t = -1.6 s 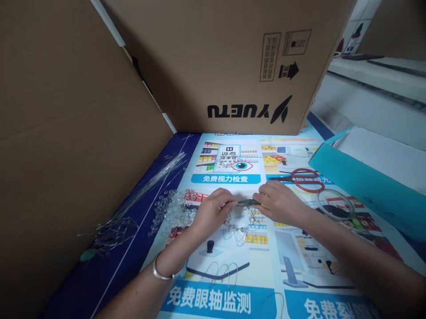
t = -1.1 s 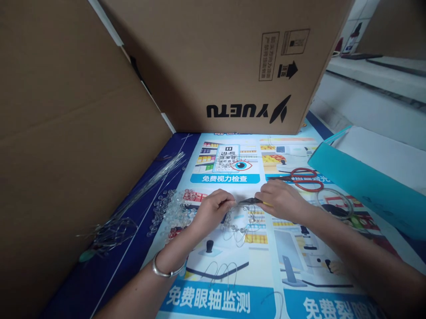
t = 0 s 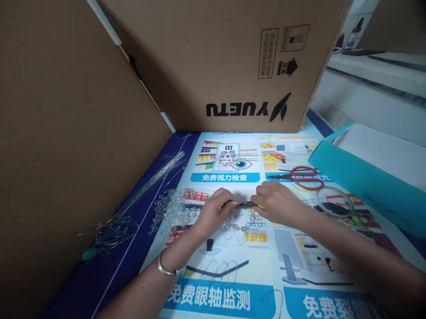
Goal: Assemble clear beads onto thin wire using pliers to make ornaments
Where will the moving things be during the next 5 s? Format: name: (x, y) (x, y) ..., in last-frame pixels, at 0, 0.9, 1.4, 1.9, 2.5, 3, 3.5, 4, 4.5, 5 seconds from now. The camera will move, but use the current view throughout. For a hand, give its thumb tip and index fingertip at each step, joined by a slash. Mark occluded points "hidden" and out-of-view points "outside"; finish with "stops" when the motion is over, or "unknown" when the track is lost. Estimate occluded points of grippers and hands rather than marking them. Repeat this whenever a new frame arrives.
yellow-handled pliers: (250, 205) (249, 204) (249, 204) (248, 205) (249, 207) (256, 205) (260, 203) (258, 203) (257, 208) (263, 206)
left hand: (234, 201)/(237, 204) (235, 200)/(237, 204) (235, 201)/(237, 205) (235, 201)/(236, 205) (235, 201)/(236, 205) (235, 202)/(238, 206) (238, 206)/(240, 211) (235, 207)/(240, 209) (234, 208)/(239, 210) (236, 213)/(237, 218)
right hand: (255, 207)/(259, 205) (255, 207)/(258, 206) (252, 207)/(256, 206) (252, 208)/(256, 207) (252, 210)/(256, 208) (260, 208)/(264, 207) (264, 205)/(267, 206) (263, 207)/(265, 206) (263, 210)/(268, 211) (267, 209)/(270, 211)

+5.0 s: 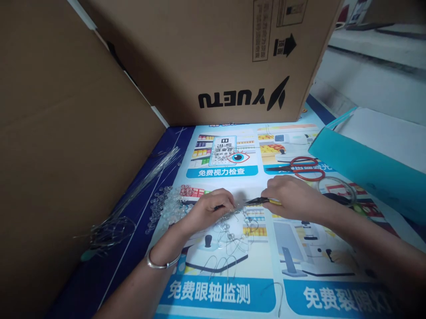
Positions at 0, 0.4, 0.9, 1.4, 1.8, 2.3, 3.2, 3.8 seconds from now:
yellow-handled pliers: (261, 200) (259, 208) (259, 208) (256, 213) (252, 215) (249, 214) (247, 214) (246, 211)
left hand: (233, 209)/(235, 213) (233, 211)/(236, 216) (234, 211)/(235, 216) (233, 211)/(233, 215) (231, 214)/(231, 219) (231, 222)/(230, 226) (230, 221)/(227, 232) (230, 220)/(226, 232)
right hand: (265, 203)/(269, 204) (264, 211)/(266, 212) (263, 211)/(266, 212) (262, 215)/(266, 214) (262, 213)/(264, 216) (262, 215)/(260, 216) (259, 213)/(259, 213) (257, 210)/(258, 211)

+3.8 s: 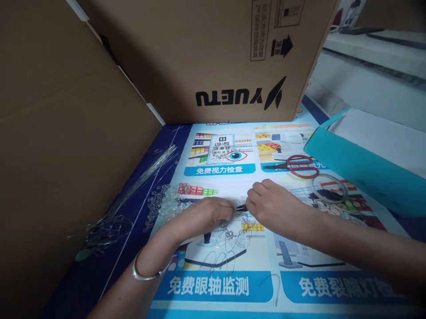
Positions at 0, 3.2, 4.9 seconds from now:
right hand: (255, 206)/(256, 207) (265, 208)/(263, 208) (259, 210)/(259, 211)

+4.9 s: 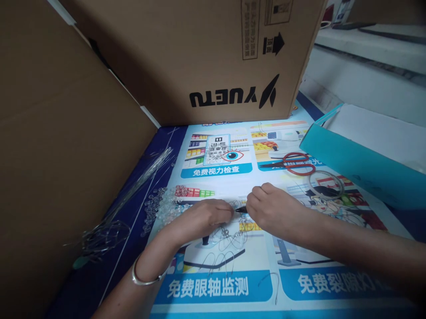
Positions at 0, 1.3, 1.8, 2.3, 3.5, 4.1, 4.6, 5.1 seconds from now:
yellow-handled pliers: (245, 209) (245, 210) (246, 210) (247, 208) (263, 237) (261, 237) (242, 239) (244, 236)
right hand: (256, 209)/(256, 210) (258, 208)/(257, 210) (258, 208)/(258, 211) (261, 206)/(259, 207) (275, 243)/(270, 233) (271, 244)/(268, 233) (254, 242)/(250, 233) (254, 238)/(254, 233)

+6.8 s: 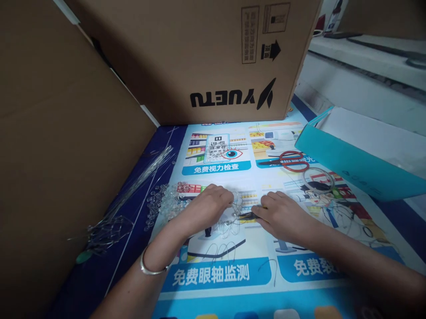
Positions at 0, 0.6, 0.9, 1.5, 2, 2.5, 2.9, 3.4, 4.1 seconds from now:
yellow-handled pliers: (251, 215) (261, 208) (263, 203) hidden hidden hidden hidden (263, 204) (253, 209)
right hand: (259, 217)/(257, 213) (267, 214)/(265, 207) (268, 221)/(264, 196) (242, 212)/(249, 214) (245, 209)/(249, 213) (248, 212)/(248, 214) (246, 211)/(244, 212) (270, 215)/(265, 197) (255, 217)/(260, 209)

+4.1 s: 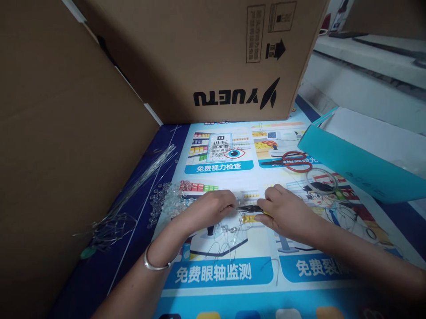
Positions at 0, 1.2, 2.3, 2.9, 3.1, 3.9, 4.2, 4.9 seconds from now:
wire and clear bead ornament: (231, 220) (230, 223) (231, 225) (230, 225) (230, 224) (232, 225) (235, 227) (242, 224)
right hand: (258, 217)/(263, 209) (257, 216)/(261, 210) (261, 215)/(263, 213) (257, 217)/(263, 214) (259, 218)/(262, 214) (262, 218)/(262, 216) (264, 217)/(263, 216) (269, 213)/(267, 212)

